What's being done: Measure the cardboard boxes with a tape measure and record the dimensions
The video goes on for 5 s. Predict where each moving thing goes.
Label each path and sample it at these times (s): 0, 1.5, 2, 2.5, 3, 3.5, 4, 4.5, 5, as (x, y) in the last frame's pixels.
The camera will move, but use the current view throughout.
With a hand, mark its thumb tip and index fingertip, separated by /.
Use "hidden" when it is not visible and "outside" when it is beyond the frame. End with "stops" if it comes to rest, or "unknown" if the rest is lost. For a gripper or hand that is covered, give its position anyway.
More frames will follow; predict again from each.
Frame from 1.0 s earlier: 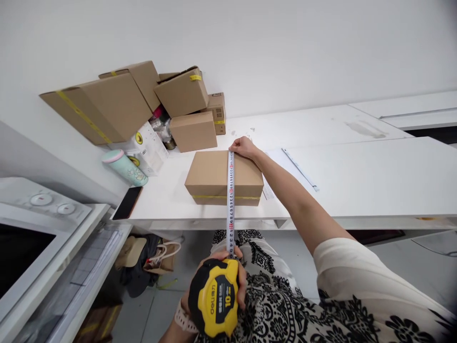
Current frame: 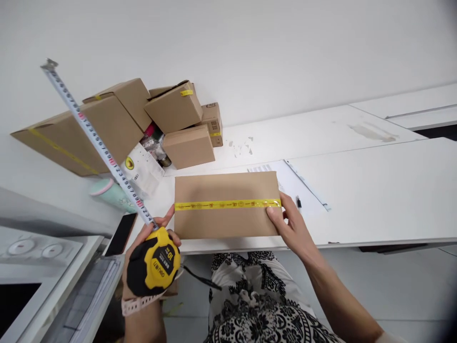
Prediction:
yellow and black tape measure: (154, 264) (317, 326) (295, 271) (297, 274) (299, 275) (281, 282) (222, 227) (192, 200) (181, 188)
cardboard box with yellow tape stripe: (226, 205) (202, 190) stops
black and clear pen: (298, 201) (298, 201) (298, 201) (298, 201) (298, 201) (298, 201) (298, 201) (299, 209) (337, 178)
left hand: (157, 227)/(167, 220) (297, 266)/(303, 262) (274, 228)/(276, 226) (272, 229)/(273, 228) (273, 230)/(275, 229) (259, 215)/(271, 215) unknown
right hand: (269, 210)/(269, 188) (236, 143)/(231, 142) (225, 162)/(222, 160) (223, 169)/(223, 170) (223, 169)/(223, 170) (242, 159)/(234, 162) (310, 197)/(306, 190) (297, 211)/(293, 205) (322, 177)/(322, 177)

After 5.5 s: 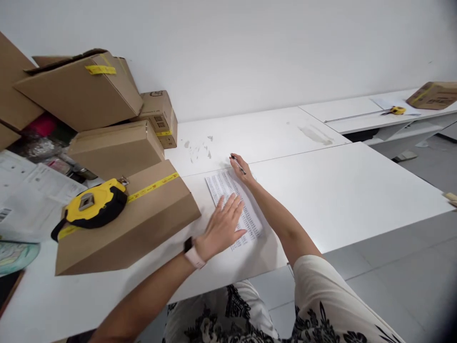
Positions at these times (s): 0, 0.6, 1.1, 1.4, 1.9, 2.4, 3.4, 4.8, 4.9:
black and clear pen: (239, 165) (246, 213) (249, 186) (248, 180) (249, 185) stops
printed paper sheets with blue edge: (236, 206) (239, 247) stops
left hand: (244, 228)/(242, 202) (247, 262)/(241, 234) (241, 219)/(236, 207) stops
right hand: (231, 161)/(230, 156) (232, 199)/(233, 198) (229, 188)/(234, 192) (231, 188)/(235, 192) (231, 191)/(238, 194) stops

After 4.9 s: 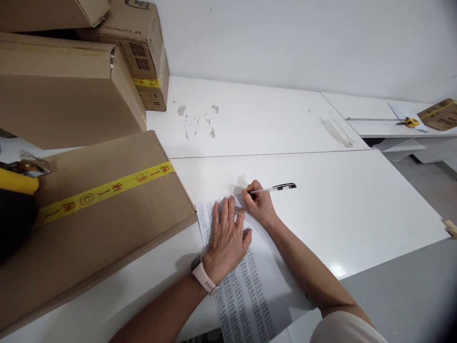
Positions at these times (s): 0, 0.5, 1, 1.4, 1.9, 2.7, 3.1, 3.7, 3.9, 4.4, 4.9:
yellow and black tape measure: (17, 208) (17, 208) (17, 208) (17, 208) (17, 208) (17, 208) (17, 208) (17, 208) (17, 208) (17, 208) outside
black and clear pen: (271, 190) (271, 189) (272, 188) (271, 188) (272, 187) (272, 187) (273, 187) (281, 200) (267, 207) (263, 224) (263, 224)
printed paper sheets with blue edge: (255, 274) (255, 274) (255, 274) (255, 274) (255, 274) (255, 274) (255, 274) (255, 274) (255, 274) (254, 273) (249, 267)
left hand: (249, 228)/(241, 211) (249, 228)/(241, 211) (249, 228)/(241, 210) (249, 228)/(241, 210) (250, 228)/(241, 210) (249, 228)/(241, 210) (250, 228)/(242, 210) (248, 229)/(241, 210) (247, 227)/(241, 210) (252, 230)/(251, 216) outside
right hand: (242, 192)/(249, 196) (242, 191)/(249, 195) (243, 190)/(250, 195) (243, 190)/(250, 195) (244, 190)/(250, 195) (245, 189)/(251, 194) (245, 190)/(251, 194) (262, 183)/(257, 180) (264, 191)/(250, 188) (280, 235)/(278, 215) (277, 245)/(274, 226)

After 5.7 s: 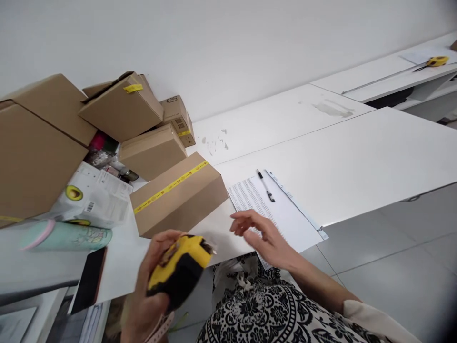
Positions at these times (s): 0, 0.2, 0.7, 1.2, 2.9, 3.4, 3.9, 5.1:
yellow and black tape measure: (179, 270) (195, 256) (210, 266) (161, 267) (135, 242) (135, 241) (130, 245) (117, 261)
left hand: (169, 280)/(175, 235) (197, 265)/(191, 237) (212, 282)/(217, 245) (169, 272)/(153, 245) (137, 229)/(142, 234) (134, 222)/(144, 219) (123, 237)/(132, 240) (117, 254)/(126, 257)
right hand: (239, 231)/(228, 217) (215, 243)/(212, 238) (215, 250)/(223, 248) (238, 194)/(238, 194) (228, 180)/(226, 179) (231, 185)/(227, 181) (230, 189)/(225, 185) (229, 189)/(225, 181)

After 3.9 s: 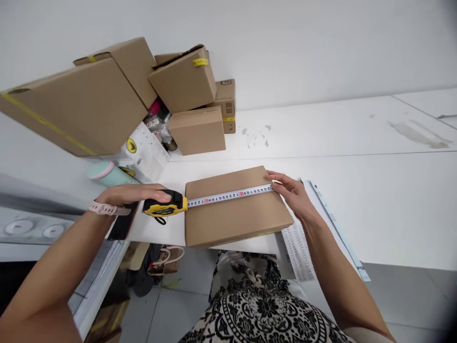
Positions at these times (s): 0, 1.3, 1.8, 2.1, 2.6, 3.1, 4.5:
yellow and black tape measure: (164, 203) (152, 213) (181, 291) (195, 301) (215, 280) (204, 259) (177, 229)
cardboard box with yellow tape stripe: (236, 206) (236, 206) (236, 206) (236, 206) (227, 182) (216, 187) (216, 187)
left hand: (166, 194)/(169, 199) (159, 206)/(163, 211) (172, 282)/(197, 252) (177, 298)/(209, 251) (207, 264)/(220, 238) (204, 235)/(217, 226) (172, 230)/(175, 204)
right hand: (272, 184)/(267, 179) (271, 184)/(266, 175) (295, 137)/(285, 137) (274, 199)/(265, 168) (239, 187)/(231, 180) (253, 148)/(244, 145) (284, 173)/(276, 168)

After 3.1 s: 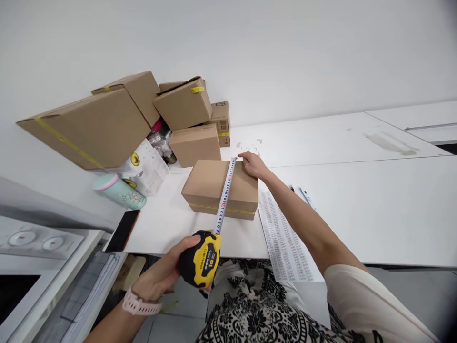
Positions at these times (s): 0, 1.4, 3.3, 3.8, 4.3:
yellow and black tape measure: (201, 260) (176, 233) (229, 292) (230, 300) (223, 251)
left hand: (200, 235)/(213, 230) (171, 232)/(174, 211) (214, 260)/(235, 253) (215, 267)/(236, 256) (228, 257)/(221, 213)
right hand: (245, 159)/(237, 156) (272, 180)/(266, 176) (221, 163)/(217, 165) (222, 166)/(220, 168) (244, 218)/(229, 207)

